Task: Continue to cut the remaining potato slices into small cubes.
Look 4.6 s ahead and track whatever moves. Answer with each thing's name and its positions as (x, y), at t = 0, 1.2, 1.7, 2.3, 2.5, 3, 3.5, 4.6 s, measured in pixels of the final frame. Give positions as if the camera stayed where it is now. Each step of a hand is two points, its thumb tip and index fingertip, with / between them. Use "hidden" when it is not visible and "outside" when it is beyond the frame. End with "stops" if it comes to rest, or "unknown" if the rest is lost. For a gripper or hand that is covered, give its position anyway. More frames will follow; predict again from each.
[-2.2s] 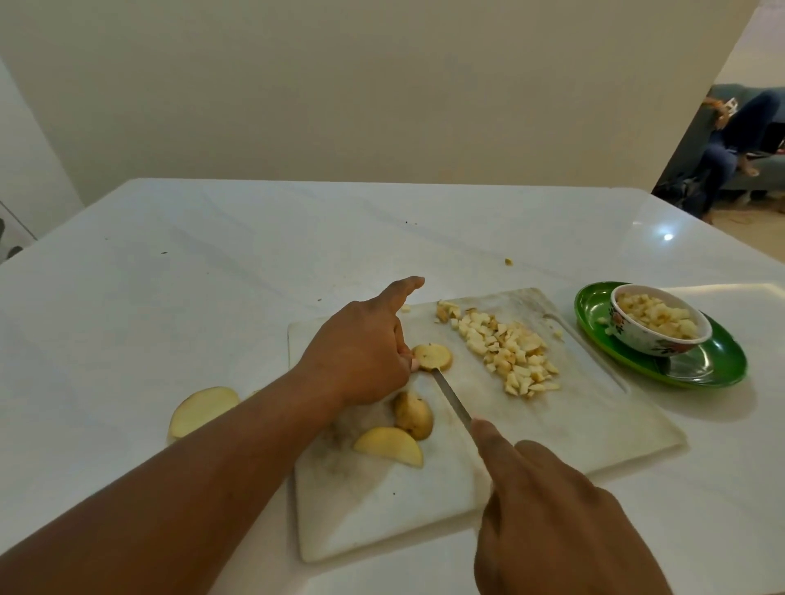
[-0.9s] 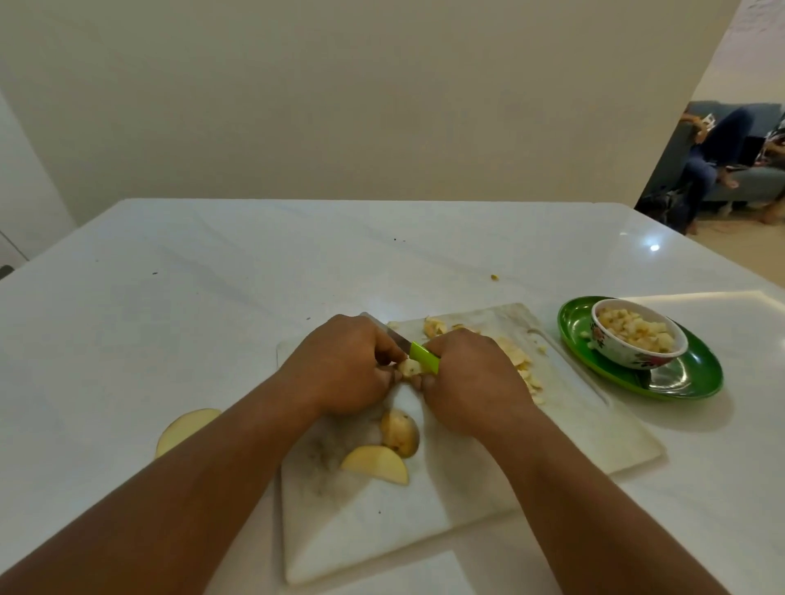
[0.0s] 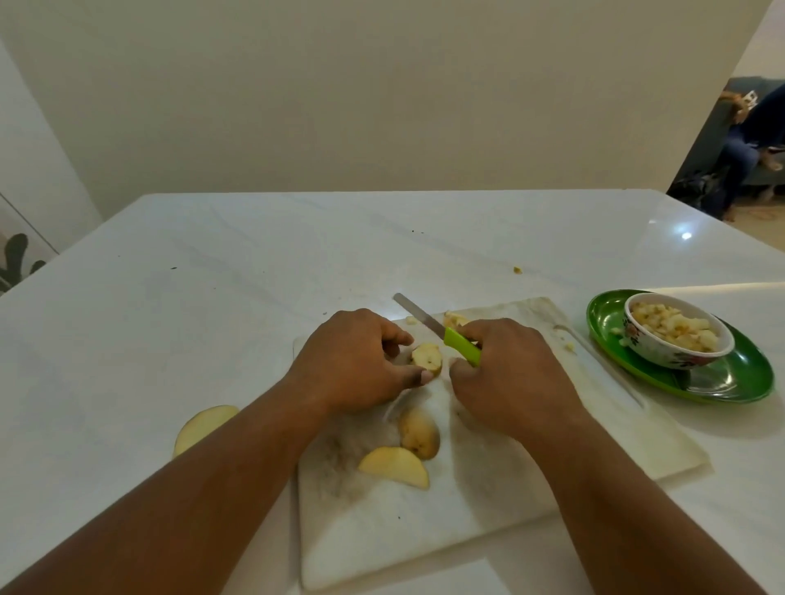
green-handled knife: (446, 334) (463, 375) (464, 394) (437, 368) (452, 395) (435, 368) (450, 407) (446, 390)
left hand: (435, 366)/(417, 329) (434, 365)/(424, 333) (438, 359)/(421, 343) (431, 358)/(419, 349) (434, 359)/(419, 346) (423, 356)/(415, 349) (423, 358)/(412, 357) (429, 367)/(412, 360)
right hand: (456, 355)/(452, 339) (484, 403)/(459, 341) (498, 437)/(466, 356) (465, 412)/(439, 345) (482, 439)/(463, 355) (459, 410)/(438, 343) (478, 462)/(463, 367) (466, 414)/(453, 341)

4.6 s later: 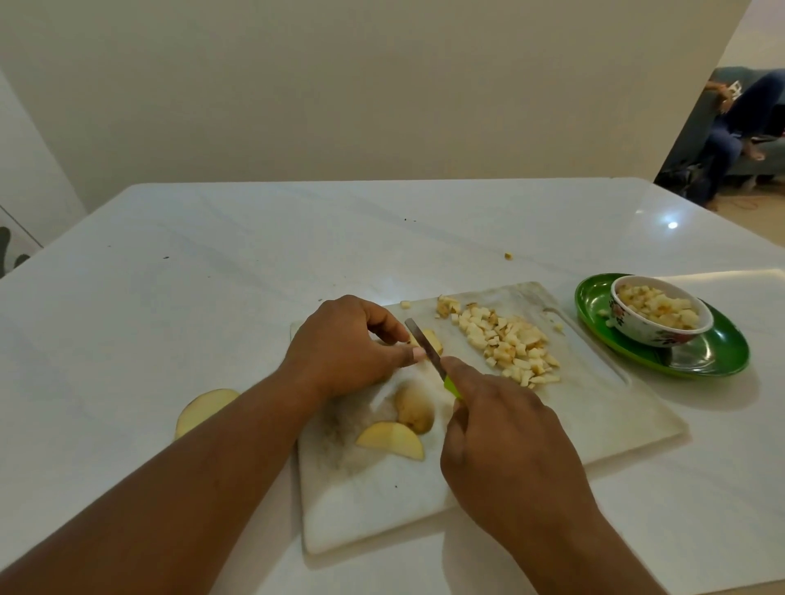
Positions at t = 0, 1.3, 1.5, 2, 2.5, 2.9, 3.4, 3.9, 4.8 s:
green-handled knife: (440, 368) (426, 334) (447, 340) (457, 334) (470, 352) (431, 324) (447, 308) (462, 309) (475, 339)
small round potato slice: (429, 342) (458, 338) (460, 335) hidden hidden hidden hidden hidden hidden
potato end piece with skin: (413, 407) (413, 407) (413, 407) (413, 407) (413, 407) (413, 407) (422, 413) (436, 387) (447, 363)
left hand: (423, 348)/(407, 343) (379, 340)/(389, 329) (380, 339)/(390, 330) (375, 333)/(386, 329) (377, 338)/(389, 337) (382, 377)/(383, 348) (421, 414)/(445, 394) (446, 391)/(417, 373) (462, 357)/(464, 335)
right hand: (459, 390)/(446, 321) (434, 375)/(433, 324) (465, 384)/(458, 320) (474, 373)/(465, 324) (501, 387)/(468, 323) (436, 355)/(440, 349) (451, 337)/(457, 337) (480, 338)/(481, 328) (492, 359)/(478, 312)

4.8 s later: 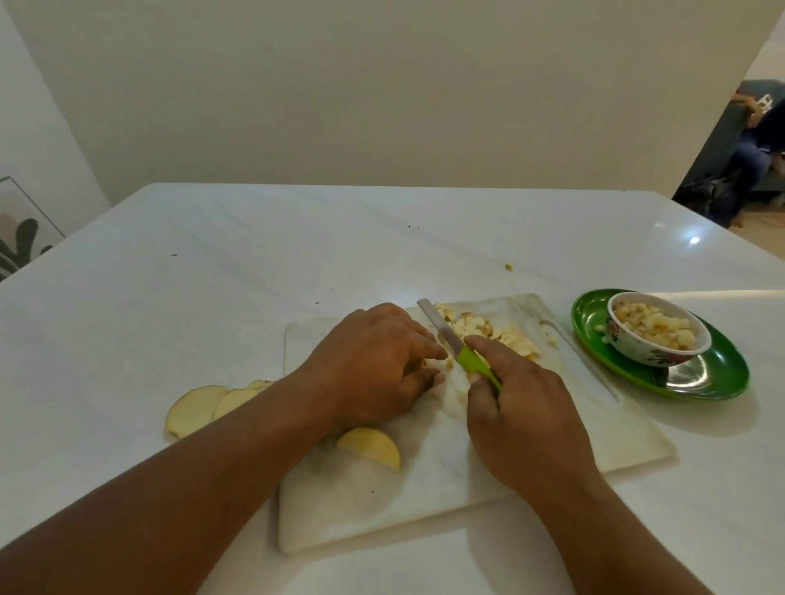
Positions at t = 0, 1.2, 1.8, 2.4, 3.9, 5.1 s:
green-handled knife: (461, 350) (439, 378) (433, 375) (425, 363) (412, 368) (447, 414)
potato end piece with skin: (432, 372) (420, 363) (418, 364) stops
left hand: (448, 367)/(453, 345) (415, 353)/(412, 344) (416, 355)/(406, 350) (406, 356)/(403, 352) (397, 356)/(401, 363) (393, 361)/(402, 359)
right hand: (476, 370)/(466, 323) (466, 425)/(446, 345) (459, 423)/(442, 342) (455, 418)/(430, 346) (434, 419)/(421, 340) (462, 449)/(452, 367)

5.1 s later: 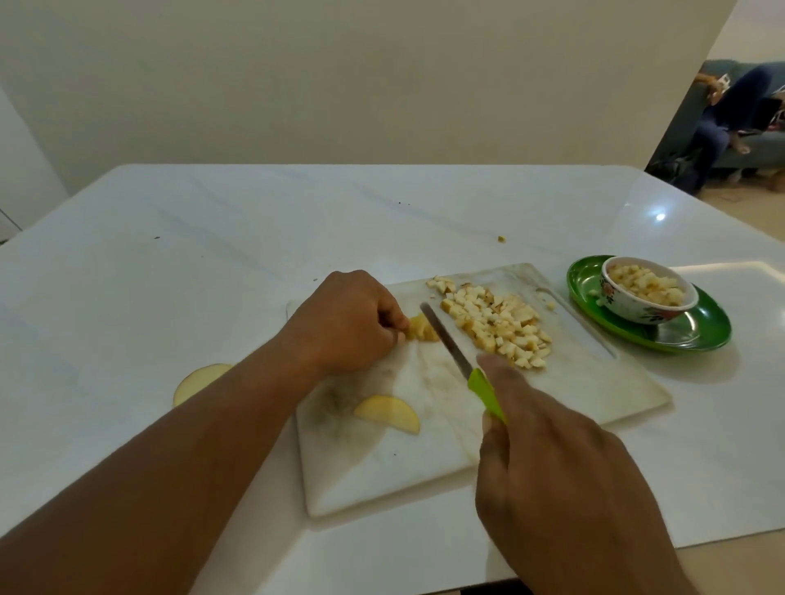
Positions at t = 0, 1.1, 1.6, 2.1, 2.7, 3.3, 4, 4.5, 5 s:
green-handled knife: (469, 371) (431, 347) (422, 350) (448, 357) (457, 346) (454, 286) (403, 294) (417, 286) (422, 273)
potato end piece with skin: (422, 328) (419, 330) (420, 329) (424, 328) (417, 327) (422, 327) (412, 318) (417, 313) (418, 309)
left hand: (400, 331)/(409, 328) (401, 322)/(400, 284) (400, 319)/(404, 281) (421, 342)/(401, 305) (415, 335)/(408, 326) (405, 314)/(409, 295) (432, 330)/(402, 328) (404, 306)/(396, 323) (416, 312)/(408, 307)
right hand: (485, 403)/(471, 325) (446, 378)/(435, 305) (448, 392)/(430, 310) (470, 375)/(445, 322) (478, 367)/(457, 323) (456, 315)/(467, 319) (433, 321)/(411, 315) (442, 311)/(431, 307) (446, 303)/(433, 291)

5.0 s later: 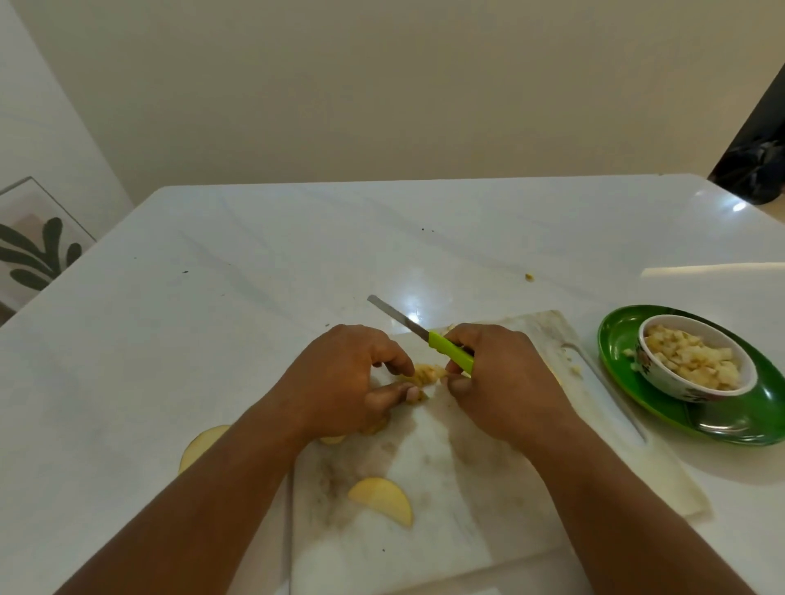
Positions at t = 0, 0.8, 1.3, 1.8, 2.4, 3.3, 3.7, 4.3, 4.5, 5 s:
green-handled knife: (430, 337) (411, 341) (425, 327) (456, 386) (458, 440) (442, 403) (459, 431) (431, 387) (431, 394) (445, 441)
potato end piece with skin: (423, 378) (427, 377) (431, 385) (438, 379) stops
left hand: (419, 385)/(414, 371) (426, 386)/(419, 363) (421, 383)/(437, 364) (444, 376)/(439, 358) (443, 381)/(433, 365) (433, 378)/(427, 369) (437, 379)/(427, 371) (422, 376)/(423, 367) (418, 378)/(422, 370) (419, 381)/(423, 377)
right hand: (454, 370)/(441, 359) (432, 378)/(428, 369) (435, 351)/(438, 358) (476, 447)/(461, 368) (484, 502)/(478, 408) (467, 468)/(460, 378) (481, 501)/(478, 399) (449, 450)/(449, 369) (449, 455)/(448, 368) (466, 518)/(464, 414)

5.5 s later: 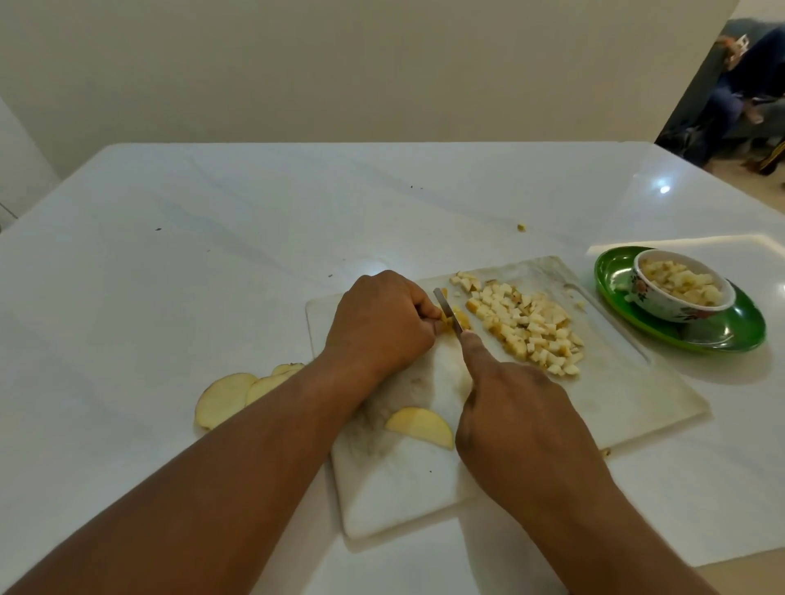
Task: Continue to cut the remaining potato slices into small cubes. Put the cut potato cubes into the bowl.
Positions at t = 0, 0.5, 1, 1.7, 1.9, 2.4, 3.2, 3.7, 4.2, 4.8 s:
green-handled knife: (454, 321) (463, 355) (537, 368) (555, 359) (615, 309) (611, 323) (614, 354) (601, 345) (593, 344) (604, 311)
potato end piece with skin: (455, 320) (463, 325) (490, 339) (486, 323) (481, 316) hidden hidden hidden hidden hidden
pile of potato cubes: (525, 325) (525, 325) (525, 325) (525, 325) (523, 334) (526, 348) (518, 367) (519, 369) (520, 366) (497, 358)
left hand: (438, 313)/(439, 311) (443, 318)/(442, 320) (490, 336)/(492, 329) (482, 347)/(480, 346) (480, 343)/(481, 343) (548, 305)/(500, 267) (549, 277)/(525, 301) (560, 280)/(524, 271) (553, 269)/(502, 225) (544, 251)/(518, 218)
right hand: (461, 381)/(463, 300) (494, 430)/(478, 329) (540, 398)/(515, 316) (552, 389)/(529, 341) (606, 349)/(578, 309) (624, 383)/(627, 382) (638, 408)/(611, 375) (626, 390)/(592, 361) (618, 391)/(596, 365) (479, 370)/(504, 293)

